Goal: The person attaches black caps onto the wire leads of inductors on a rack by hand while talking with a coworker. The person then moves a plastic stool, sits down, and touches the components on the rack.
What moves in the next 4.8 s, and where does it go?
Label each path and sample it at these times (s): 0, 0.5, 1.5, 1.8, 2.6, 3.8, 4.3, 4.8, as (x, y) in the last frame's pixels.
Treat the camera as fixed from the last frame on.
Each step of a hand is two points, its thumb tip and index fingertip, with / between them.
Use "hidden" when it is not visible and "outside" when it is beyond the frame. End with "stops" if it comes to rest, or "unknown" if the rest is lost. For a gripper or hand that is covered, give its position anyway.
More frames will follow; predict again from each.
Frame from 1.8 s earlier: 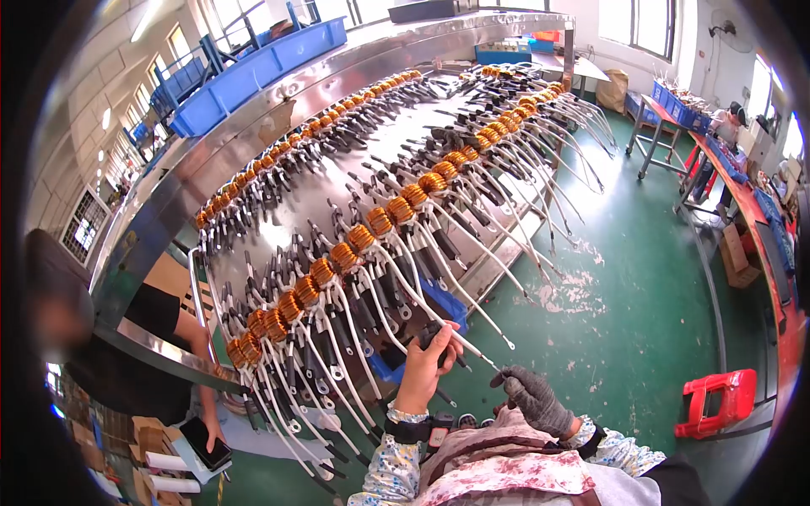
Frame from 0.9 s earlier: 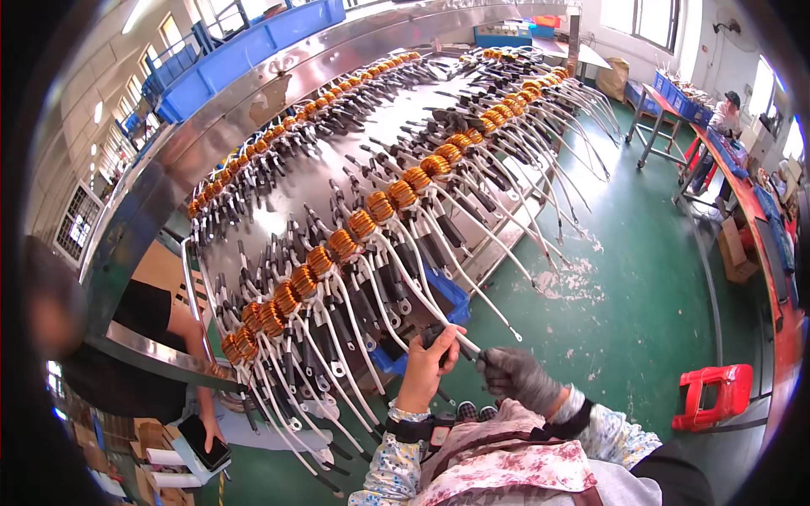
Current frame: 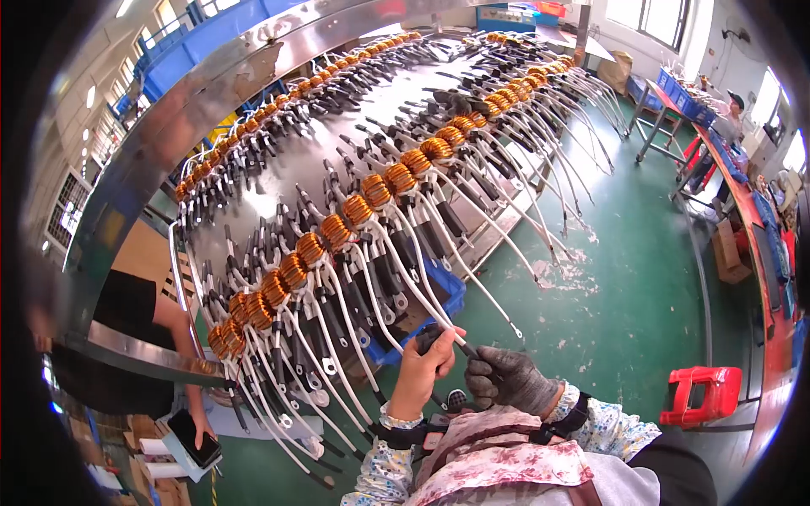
bunch of black caps: (429, 339) (465, 356) (490, 302) (486, 301) (482, 304) (476, 311) (449, 305) (444, 307)
black cap: (468, 350) (493, 334) (513, 326) (513, 326) (513, 326) hidden hidden hidden
black cap: hidden hidden hidden (550, 337) (520, 311) (504, 323) stops
left hand: (447, 327)/(460, 331) (447, 332)/(477, 326) (508, 291)/(511, 293) (507, 292)/(510, 295) (502, 295)/(507, 298) (483, 296)/(487, 292) (464, 290)/(474, 299) (459, 292)/(468, 299)
right hand: (486, 341)/(488, 365) (503, 339)/(508, 311) (554, 337)/(547, 329) (553, 338)/(546, 333) (533, 312)/(530, 335) (538, 253)/(534, 259) (465, 258)/(458, 262) (452, 263)/(446, 260)

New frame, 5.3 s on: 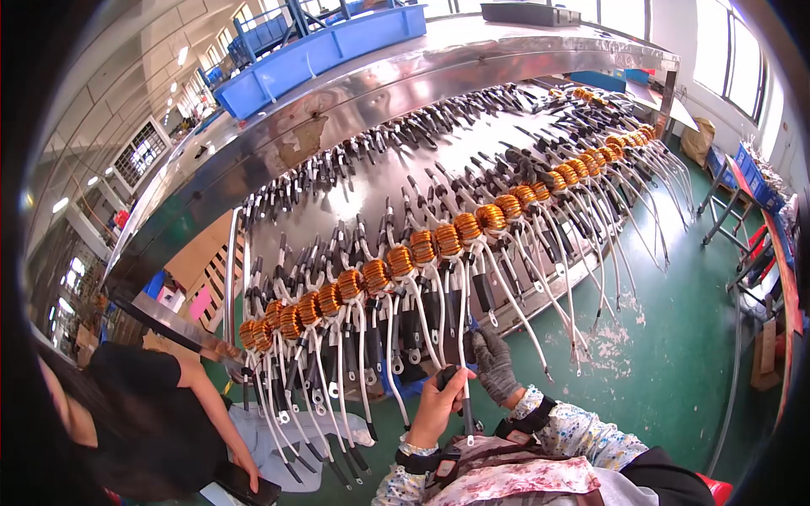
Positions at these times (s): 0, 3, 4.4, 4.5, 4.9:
bunch of black caps: (447, 377) hidden (482, 361) (479, 361) (481, 354)

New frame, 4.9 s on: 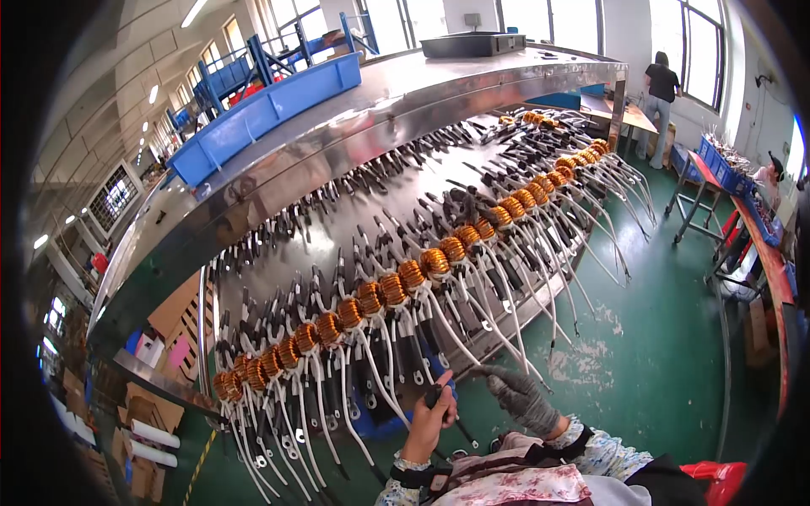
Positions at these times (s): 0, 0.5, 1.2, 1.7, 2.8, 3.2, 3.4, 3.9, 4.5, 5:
bunch of black caps: (433, 396) (449, 388) (438, 395) (433, 396) (434, 420) (431, 425) (432, 426) (434, 427) (437, 420) (435, 418)
left hand: (447, 384)/(449, 371) (470, 378)/(472, 387) (456, 385)/(456, 392) (449, 387)/(454, 388) (451, 413)/(458, 412) (448, 420)/(453, 418) (449, 420)/(454, 417) (447, 421)/(456, 418) (448, 416)/(460, 408) (447, 412)/(456, 407)
right hand: (490, 380)/(480, 371) (477, 354)/(469, 347) (472, 348)/(463, 351) (464, 326)/(457, 333) (490, 328)/(477, 329) (482, 320)/(471, 322) (474, 309)/(465, 313) (480, 298)/(474, 310) (476, 300)/(471, 309) (465, 383)/(464, 376)

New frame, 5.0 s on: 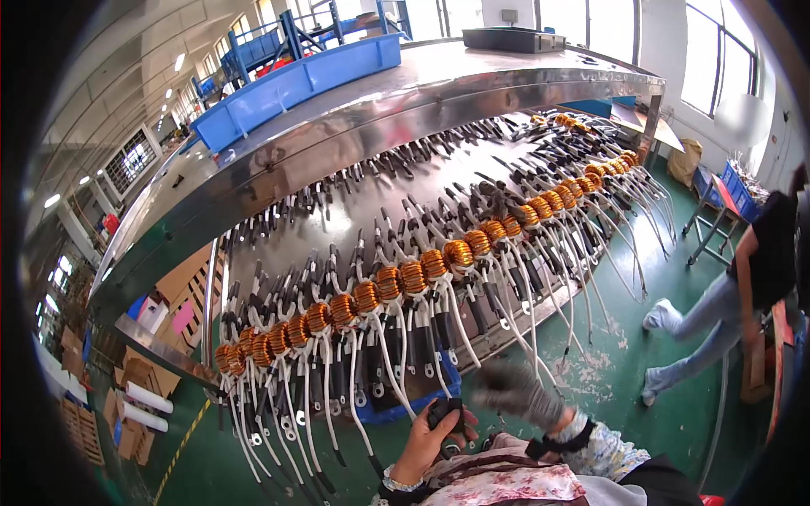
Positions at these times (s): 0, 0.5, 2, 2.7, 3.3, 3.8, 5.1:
bunch of black caps: (443, 414) (454, 415) (460, 416) (517, 390) (519, 353) (500, 357) (496, 364)
left hand: (457, 409)/(465, 405) (471, 411)/(477, 411) (474, 411)/(479, 410) (533, 385)/(535, 385) (533, 344)/(537, 350) (515, 352)/(516, 362) (509, 356)/(511, 366)
right hand: (479, 382)/(479, 374) (529, 311)/(516, 312) (518, 279)/(508, 290) (544, 291)/(531, 298) (557, 298)/(545, 292) (540, 305)/(534, 300) (536, 278)/(526, 290)

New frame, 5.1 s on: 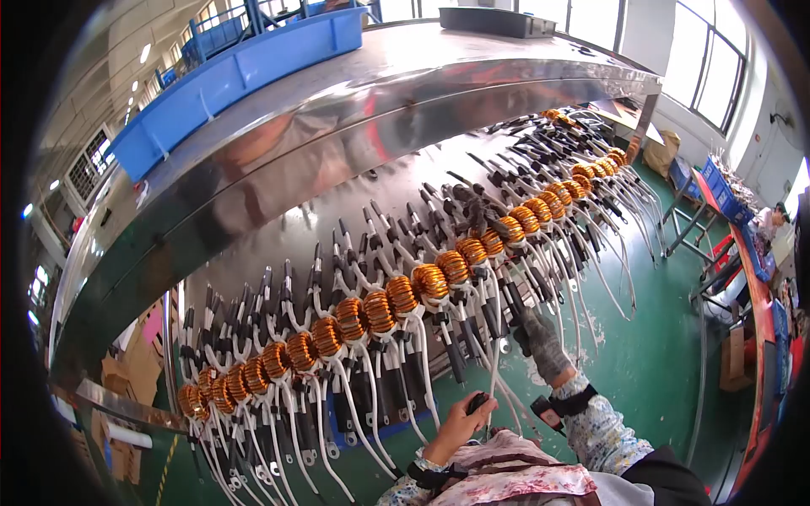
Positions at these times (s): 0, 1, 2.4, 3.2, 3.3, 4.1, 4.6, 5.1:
bunch of black caps: (477, 404) (475, 426) (518, 399) (501, 404) (501, 405) (503, 406) (513, 406) hidden
left hand: (492, 396)/(494, 404) (484, 419)/(496, 420) (530, 388)/(534, 400) (514, 394)/(519, 406) (514, 396)/(518, 407) (515, 395)/(520, 407) (523, 393)/(530, 406) (518, 398)/(525, 411)
right hand: (522, 307)/(510, 319) (523, 344)/(523, 360) (557, 312)/(541, 319) (535, 284)/(526, 296) (540, 287)/(533, 300) (537, 288)/(530, 300) (540, 284)/(528, 292) (554, 335)/(541, 350)

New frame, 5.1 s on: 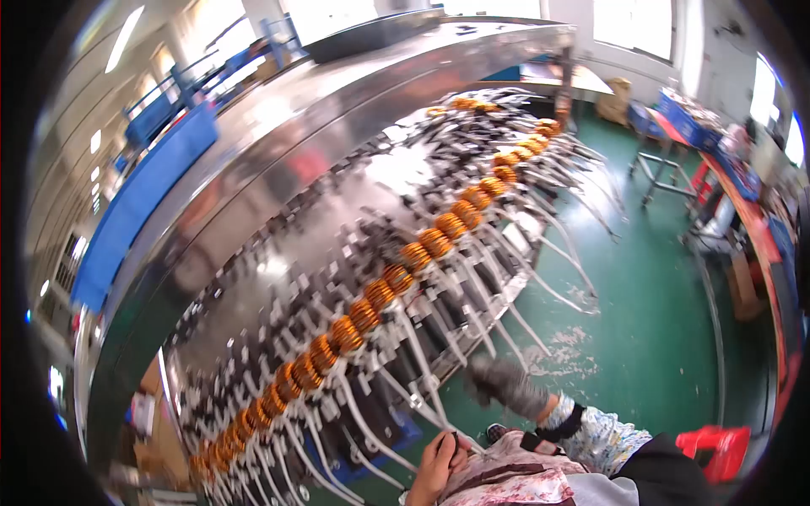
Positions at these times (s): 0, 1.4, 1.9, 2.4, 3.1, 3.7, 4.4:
left hand: (451, 434)/(465, 443) (622, 456)/(617, 453) (680, 405)/(673, 406) (671, 421)/(662, 423) (642, 488)/(636, 487) outside outside
right hand: (477, 366)/(470, 381) (631, 490)/(630, 491) (673, 450)/(672, 448) (681, 396)/(678, 391) (661, 452)/(651, 453) outside (521, 443)/(499, 446)

